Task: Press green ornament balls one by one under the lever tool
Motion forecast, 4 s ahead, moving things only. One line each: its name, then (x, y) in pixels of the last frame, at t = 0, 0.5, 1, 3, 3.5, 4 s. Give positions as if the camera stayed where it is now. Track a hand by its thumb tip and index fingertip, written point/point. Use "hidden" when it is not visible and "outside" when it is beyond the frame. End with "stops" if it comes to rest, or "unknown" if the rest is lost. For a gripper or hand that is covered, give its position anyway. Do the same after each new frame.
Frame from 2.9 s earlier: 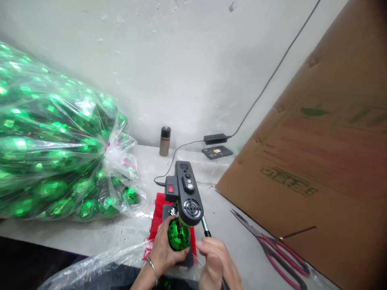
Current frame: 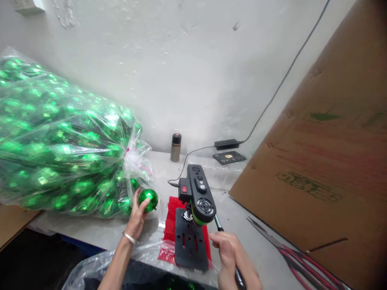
press lever with black grip: (225, 242) (233, 241) (231, 242) hidden hidden (225, 243)
green faceted ornament ball: (148, 200) (179, 230) (192, 239) stops
left hand: (148, 197)/(146, 193) (179, 228)/(169, 216) (198, 248)/(184, 222) (197, 253)/(187, 223) stops
right hand: (218, 243)/(209, 245) (225, 228)/(215, 237) (225, 236)/(214, 240) unknown

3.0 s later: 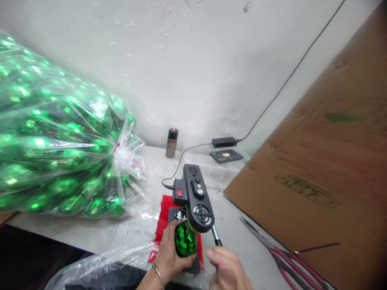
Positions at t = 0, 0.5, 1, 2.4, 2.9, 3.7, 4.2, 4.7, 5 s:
press lever with black grip: hidden hidden (221, 254) hidden hidden (223, 260) (226, 260) (227, 263) (227, 263)
green faceted ornament ball: hidden hidden hidden hidden (131, 185) (156, 226) (178, 235) (182, 236) (184, 238)
left hand: (189, 252)/(179, 222) (190, 252)/(180, 222) (190, 252)/(180, 221) (136, 176)/(135, 177) (141, 174)/(136, 176) (148, 216)/(152, 212) (181, 243)/(172, 217) (188, 247)/(175, 219) (190, 250)/(176, 220)

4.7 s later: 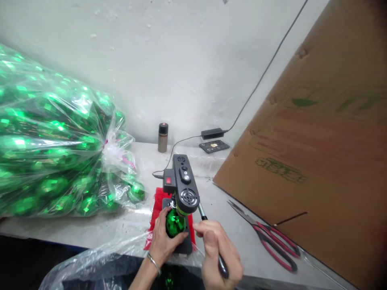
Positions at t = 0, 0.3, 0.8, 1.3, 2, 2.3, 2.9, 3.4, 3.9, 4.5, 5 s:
press lever with black grip: (210, 235) (210, 236) (209, 235) (208, 234) (208, 234) (208, 235) (213, 227) (206, 229) (206, 230) (211, 232) (212, 229)
green faceted ornament ball: (137, 193) (137, 193) (137, 193) (137, 193) (137, 193) (137, 193) (137, 193) (137, 193) (138, 189) (146, 205) (170, 221)
left hand: (182, 232)/(169, 209) (184, 235)/(170, 210) (184, 236)/(172, 210) (183, 236)/(172, 211) (183, 236)/(172, 211) (183, 236)/(173, 210) (181, 238)/(169, 211) (141, 212)/(147, 201) (140, 192)/(145, 182) (139, 197)/(145, 197) (174, 230)/(163, 208)
right hand: (206, 231)/(192, 232) (206, 230)/(193, 232) (206, 232)/(192, 231) (206, 233)/(191, 234) (206, 234)/(191, 233) (207, 235)/(192, 234) (207, 216)/(194, 224) (203, 225)/(192, 232) (202, 227)/(190, 232) (204, 224)/(192, 228) (207, 217)/(196, 225)

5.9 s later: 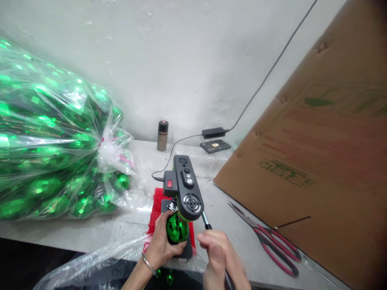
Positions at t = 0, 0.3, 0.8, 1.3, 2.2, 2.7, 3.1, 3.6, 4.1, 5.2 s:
press lever with black grip: (215, 245) (212, 242) (212, 242) (211, 243) (214, 245) (213, 243) (213, 241) (212, 239) (218, 238) (221, 239)
green faceted ornament ball: (123, 182) (123, 182) (123, 182) (123, 182) (123, 182) (123, 182) (120, 182) (139, 194) (148, 215) (176, 227)

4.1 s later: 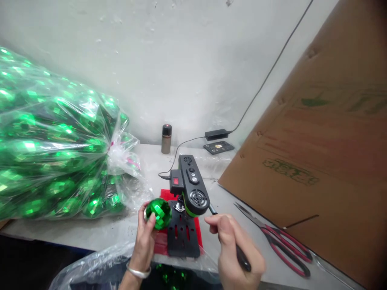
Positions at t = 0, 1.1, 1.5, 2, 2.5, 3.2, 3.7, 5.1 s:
press lever with black grip: (225, 231) (228, 232) (228, 233) (221, 237) (220, 236) (220, 237) (220, 238) (222, 231)
green faceted ornament ball: (158, 213) (184, 228) (185, 229) (186, 229) (186, 229) (186, 229) (186, 229) (179, 272)
left hand: (153, 210)/(150, 201) (188, 239)/(173, 215) (188, 240)/(177, 215) (188, 240)/(178, 215) (189, 242)/(178, 216) (189, 242)/(178, 215) (190, 242)/(179, 215) (181, 268)/(172, 240)
right hand: (218, 221)/(207, 229) (223, 218)/(208, 226) (225, 219)/(208, 229) (220, 234)/(203, 235) (221, 237)/(203, 236) (220, 241)/(204, 240) (219, 242)/(203, 240) (222, 226)/(205, 234)

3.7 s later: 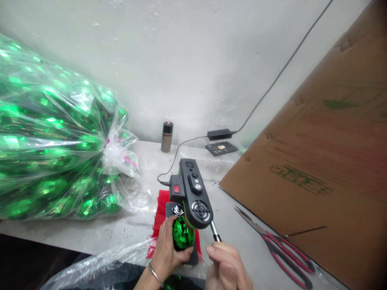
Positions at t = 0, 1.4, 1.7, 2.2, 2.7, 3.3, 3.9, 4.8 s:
press lever with black grip: (222, 253) (227, 250) (226, 250) (224, 250) (222, 249) (231, 258) (228, 257) (226, 258)
green faceted ornament ball: (184, 234) (174, 278) hidden hidden hidden hidden hidden hidden
green faceted ornament ball: hidden hidden hidden hidden (126, 207) (171, 231) (179, 230) (182, 231)
left hand: (186, 245)/(176, 217) (176, 272)/(168, 244) (139, 218)/(148, 209) unknown
right hand: (221, 259)/(203, 253) (228, 245)/(206, 251) unknown

